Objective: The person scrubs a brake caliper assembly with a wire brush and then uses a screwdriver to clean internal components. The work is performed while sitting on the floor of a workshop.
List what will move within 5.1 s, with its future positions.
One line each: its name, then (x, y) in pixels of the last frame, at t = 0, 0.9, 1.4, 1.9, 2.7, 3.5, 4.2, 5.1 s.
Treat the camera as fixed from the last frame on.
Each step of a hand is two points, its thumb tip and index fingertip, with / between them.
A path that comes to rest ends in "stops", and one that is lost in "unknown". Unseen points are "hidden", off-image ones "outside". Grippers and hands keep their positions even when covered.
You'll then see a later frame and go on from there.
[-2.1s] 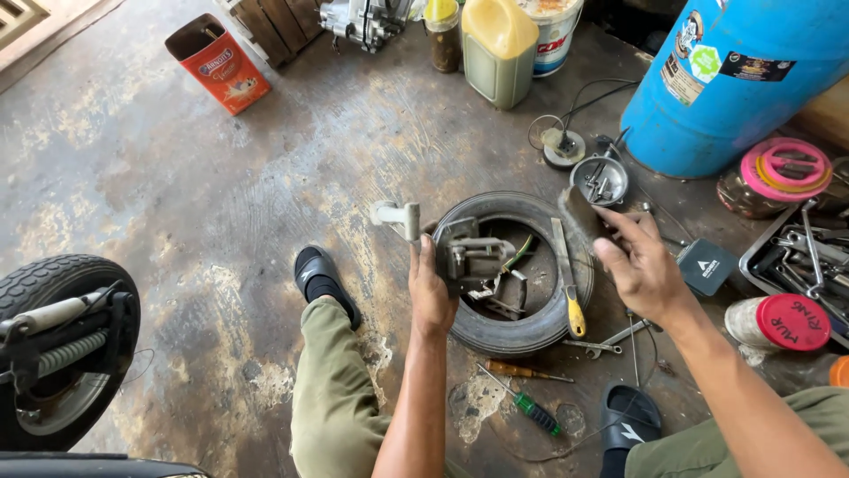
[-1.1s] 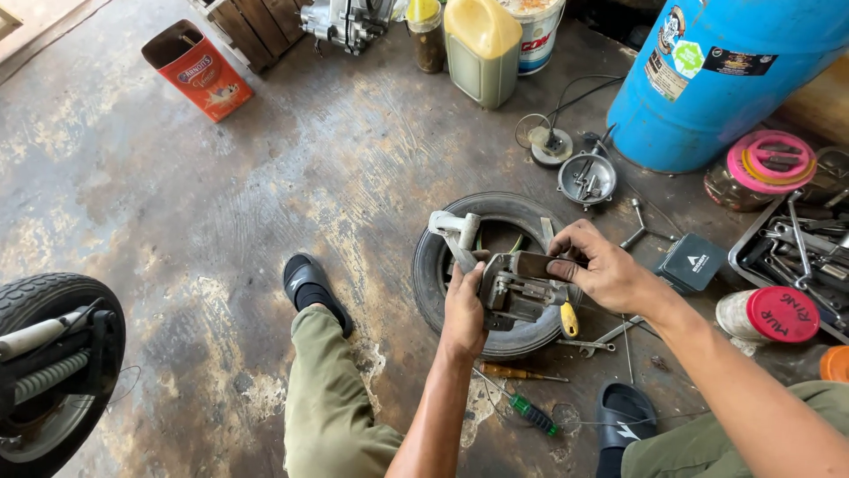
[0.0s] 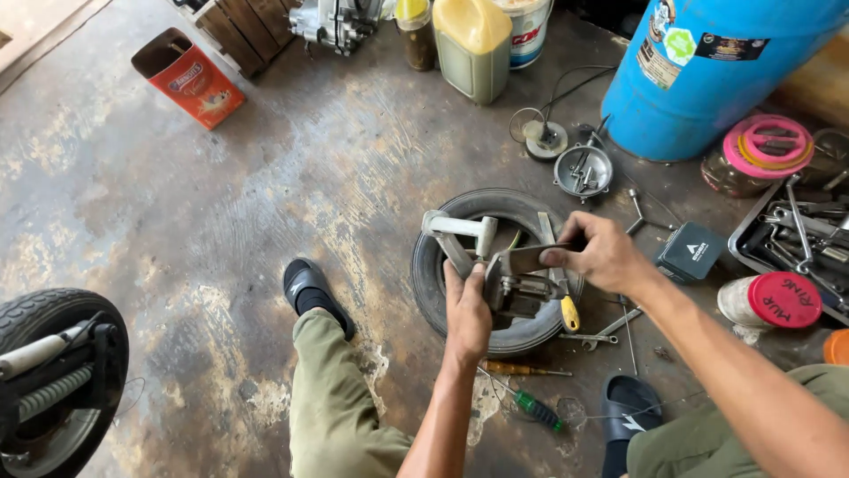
metal brake caliper assembly with lever arm: (499, 276) (495, 266) (491, 270) (491, 287) (483, 284) (459, 268) (460, 267) (468, 265)
wooden-handled wire brush: (537, 258) (531, 262) (523, 264) (548, 234) (550, 246) (575, 260) (588, 256) (585, 320)
left hand: (486, 260)/(465, 244) (490, 267)/(468, 249) (488, 271)/(484, 256) (471, 275)/(477, 255) (448, 266)/(472, 256) (427, 250)/(450, 246) (435, 236)/(442, 240) (436, 241)/(446, 245)
right hand: (539, 259)/(559, 247) (533, 264)/(551, 253) (525, 266)/(547, 254) (556, 238)/(575, 238) (561, 244)/(580, 250) (549, 249)/(565, 275) (598, 282)/(603, 255) (620, 317)/(632, 315)

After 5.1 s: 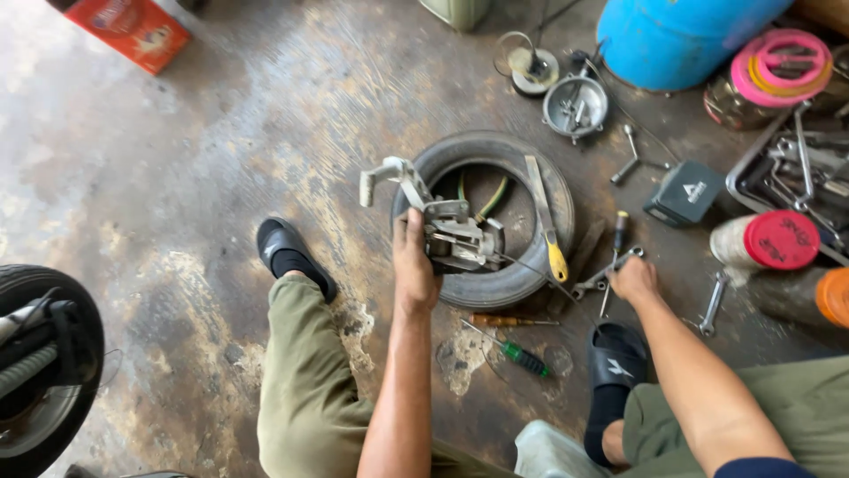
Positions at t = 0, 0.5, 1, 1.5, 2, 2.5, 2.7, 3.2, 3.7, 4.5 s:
metal brake caliper assembly with lever arm: (448, 234) (456, 237) (467, 233) (469, 241) (472, 244) (471, 246) (471, 243) (466, 244) (472, 247) (477, 245)
long screwdriver with gray and yellow handle: (617, 252) (662, 186) (696, 267) (678, 322) (670, 352) (641, 358) (636, 368) (599, 378) (629, 365) (640, 360)
left hand: (411, 210)/(423, 212) (437, 231)/(439, 202) (436, 233)/(455, 210) (438, 248)/(454, 212) (444, 251)/(457, 209) (436, 250)/(455, 215) (435, 248)/(465, 216) (427, 248)/(465, 208) (441, 249)/(467, 212) (446, 249)/(460, 215)
right hand: (611, 273)/(623, 270) (602, 216)/(629, 204) (559, 257)/(590, 249) (543, 278)/(553, 273) (537, 285)/(547, 286) (522, 299)/(532, 298) (520, 298)/(530, 294) (518, 309)/(521, 309) (530, 298)/(536, 293) (538, 290)/(546, 287)

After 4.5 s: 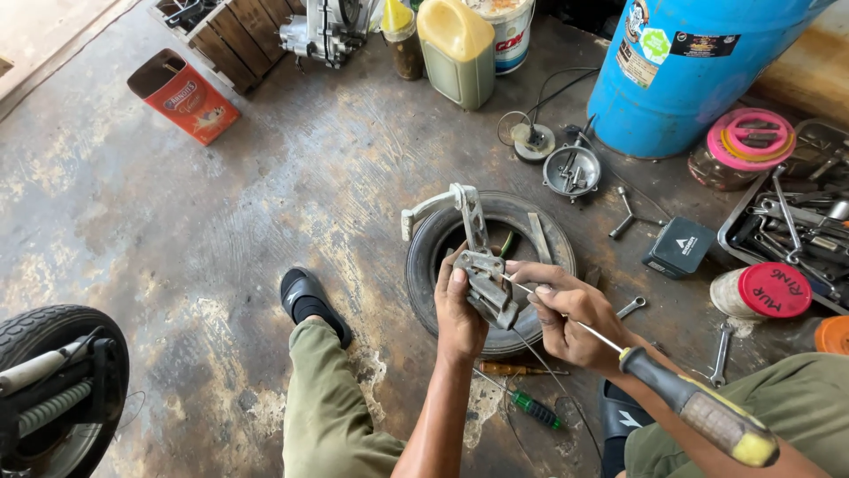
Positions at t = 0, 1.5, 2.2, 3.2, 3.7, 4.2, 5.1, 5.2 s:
long screwdriver with gray and yellow handle: (625, 355) (630, 323) (621, 349) (607, 321) (579, 327) (601, 310) (598, 298) (604, 294)
left hand: (454, 271)/(466, 244) (464, 270)/(463, 242) (466, 267)/(462, 242) (445, 269)/(454, 243) (457, 267)/(444, 250) (458, 267)/(448, 253) (463, 270)/(448, 261) (456, 274)/(447, 263)
right hand: (533, 297)/(540, 293) (525, 279)/(537, 284) (522, 286)/(536, 290) (515, 280)/(526, 288) (507, 275)/(520, 281) (505, 273)/(519, 280) (506, 266)/(518, 279) (507, 266)/(521, 278)

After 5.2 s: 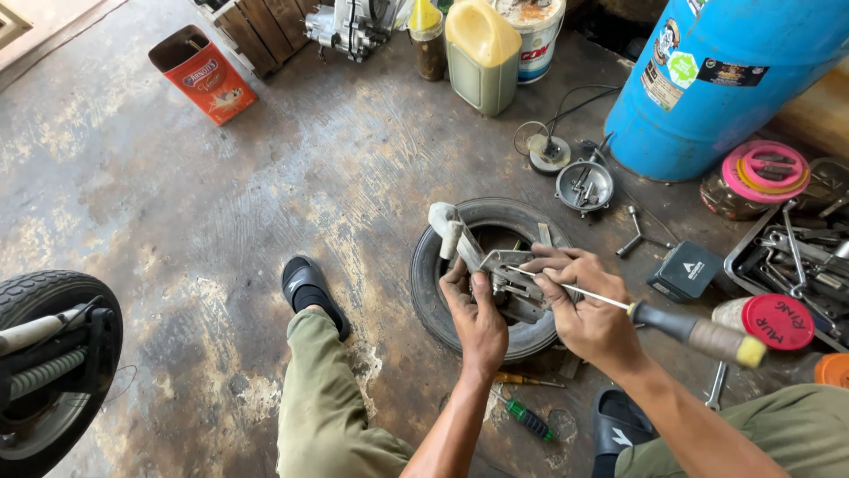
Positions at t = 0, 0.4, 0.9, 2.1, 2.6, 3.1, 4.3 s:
long screwdriver with gray and yellow handle: (631, 309) (643, 296) (631, 308) (635, 295) (628, 337) (621, 344) (619, 337)
left hand: (476, 277)/(466, 265) (477, 272)/(467, 263) (481, 274)/(467, 263) (461, 267)/(455, 246) (450, 257)/(446, 238) (447, 261)/(448, 256) (458, 273)/(481, 263)
right hand: (533, 273)/(546, 286) (540, 269)/(547, 284) (536, 275)/(545, 285) (537, 274)/(542, 279) (545, 281)/(552, 284) (564, 272)/(545, 262) (592, 266)/(573, 231)

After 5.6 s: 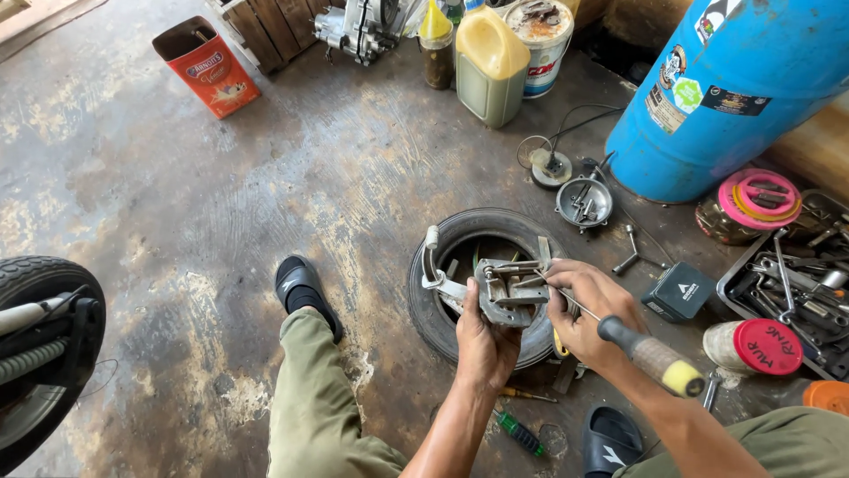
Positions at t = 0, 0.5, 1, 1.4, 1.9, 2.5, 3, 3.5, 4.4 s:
long screwdriver with gray and yellow handle: (604, 323) (619, 304) (622, 308) (606, 308) (627, 307) (628, 310) (625, 311) (695, 307) (618, 336)
right hand: (552, 286)/(552, 283) (551, 285)/(549, 284) (546, 287)/(545, 288) (541, 287)/(537, 289) (549, 288)/(548, 287) (552, 287)/(548, 287) (551, 286)/(547, 287) (576, 291)/(586, 280) (545, 303)/(539, 297)

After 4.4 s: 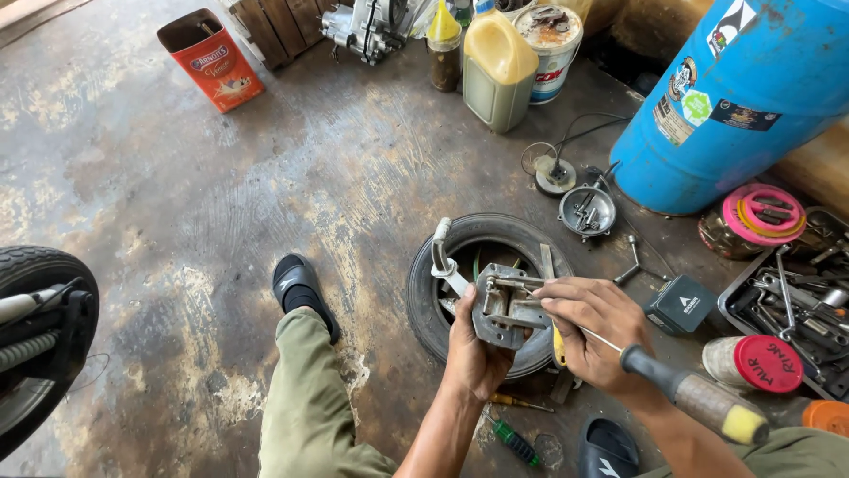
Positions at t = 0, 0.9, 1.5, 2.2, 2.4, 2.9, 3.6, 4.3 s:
long screwdriver with gray and yellow handle: (624, 353) (621, 353) (618, 344) (625, 344) (625, 347) (620, 340) (620, 333) (622, 355)

